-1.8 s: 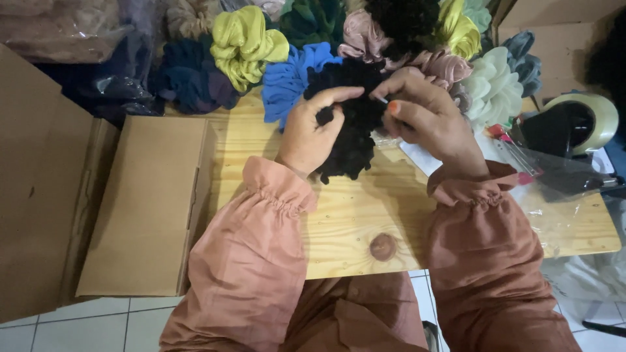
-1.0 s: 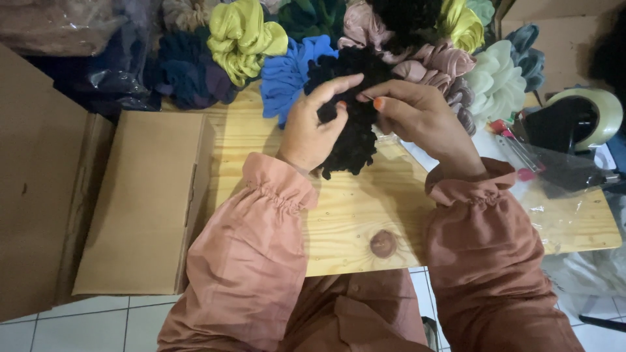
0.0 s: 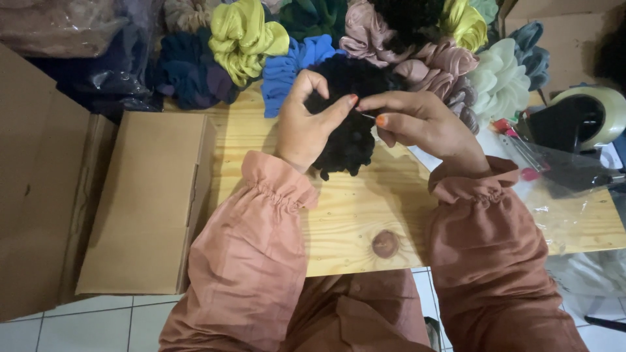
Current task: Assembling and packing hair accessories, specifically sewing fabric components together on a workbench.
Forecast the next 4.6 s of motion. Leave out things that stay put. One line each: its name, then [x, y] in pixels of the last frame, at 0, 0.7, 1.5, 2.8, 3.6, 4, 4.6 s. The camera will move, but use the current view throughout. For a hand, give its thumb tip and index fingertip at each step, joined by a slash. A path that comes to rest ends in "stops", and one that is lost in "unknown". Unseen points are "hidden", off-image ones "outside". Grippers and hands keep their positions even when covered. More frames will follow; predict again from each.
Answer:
black ruffled scrunchie: [350, 112] [350, 115] [350, 115] [352, 102] [352, 93] stops
small metal thread snips: [376, 119] [388, 98] [384, 102] [363, 122] [388, 107] [385, 81] [375, 105]
left hand: [352, 96]/[325, 94] [340, 104]/[327, 92] [318, 79]/[344, 88] [332, 91]/[333, 64] [345, 103]/[330, 69] [340, 107]/[328, 71] [349, 113]/[356, 74]
right hand: [381, 116]/[358, 104] [391, 99]/[372, 91] [387, 102]/[366, 86] [365, 121]/[355, 120] [389, 105]/[372, 112] [382, 78]/[362, 87] [382, 105]/[360, 95]

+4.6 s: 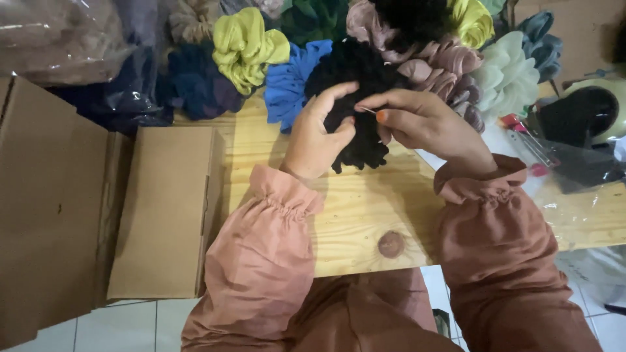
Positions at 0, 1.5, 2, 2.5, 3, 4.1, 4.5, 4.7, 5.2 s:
small metal thread snips: [377, 113] [386, 109] [381, 115] [382, 114] [392, 111] [390, 106] [381, 117] stops
left hand: [352, 119]/[357, 82] [342, 118]/[343, 89] [343, 117]/[341, 97] [336, 117]/[339, 84] [332, 119]/[343, 110] [335, 119]/[327, 111] [341, 123]/[327, 96] [342, 120]/[331, 92] [338, 120]/[333, 97]
right hand: [384, 113]/[361, 104] [392, 110]/[369, 100] [386, 112]/[362, 105] [390, 113]/[371, 106] [397, 112]/[373, 101] [394, 103]/[373, 101] [389, 117]/[366, 96] [392, 112]/[369, 101] [384, 115]/[369, 98]

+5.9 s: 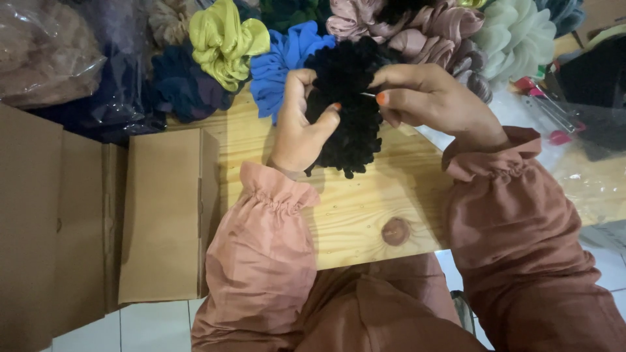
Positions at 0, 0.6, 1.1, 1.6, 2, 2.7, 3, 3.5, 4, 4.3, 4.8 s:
black ruffled scrunchie: [347, 105] [346, 110] [344, 104] [344, 106] [323, 84] [345, 95] [349, 94] [349, 96] [354, 97] [350, 98] [353, 103]
small metal thread snips: [377, 97] [371, 106] [357, 126] [369, 99] [380, 89] [374, 99] [388, 96] [372, 110] [376, 96] [374, 110] [377, 89]
left hand: [335, 105]/[322, 82] [344, 107]/[334, 88] [331, 93]/[321, 83] [329, 94]/[317, 80] [305, 90]/[291, 71] [337, 99]/[325, 98] [339, 110]/[334, 96] [334, 108]/[320, 57] [333, 116]/[327, 82] [337, 96]/[318, 93] [328, 113]/[336, 95]
right hand: [378, 96]/[378, 102] [370, 105]/[385, 124] [364, 128]/[336, 106] [376, 98]/[354, 104] [383, 88]/[364, 82] [376, 98]/[368, 95] [389, 94]/[362, 85] [374, 110]/[349, 95] [381, 93]/[356, 96] [379, 108]/[353, 102] [382, 86]/[356, 91]

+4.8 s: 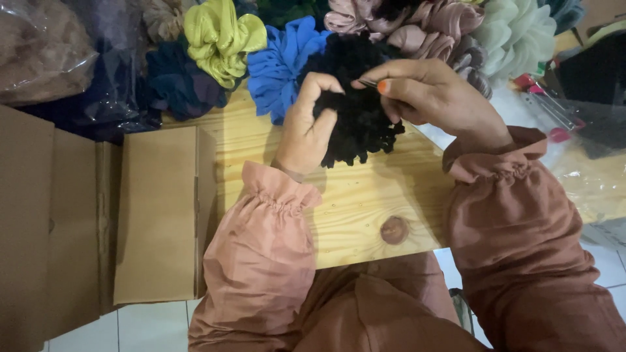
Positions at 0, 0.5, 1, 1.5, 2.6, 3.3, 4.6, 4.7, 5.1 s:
black ruffled scrunchie: [352, 100] [354, 101] [348, 99] [350, 97] [347, 96] [337, 92] [346, 99] [347, 99] [339, 96]
small metal thread snips: [377, 85] [372, 92] [386, 80] [371, 100] [362, 97] [379, 81] [363, 92] [365, 91] [372, 89]
left hand: [327, 110]/[335, 91] [328, 108]/[332, 98] [324, 89]/[310, 87] [325, 82]/[325, 88] [329, 102]/[320, 84] [326, 95]/[323, 67] [350, 107]/[340, 102] [353, 108]/[343, 102] [328, 98]/[319, 94]
right hand: [381, 82]/[355, 87] [376, 93]/[357, 94] [389, 76]/[364, 76] [374, 100]/[347, 83] [366, 100]/[347, 93] [383, 78]/[358, 70] [369, 95]/[351, 90] [371, 93]/[353, 87] [374, 87]/[357, 82]

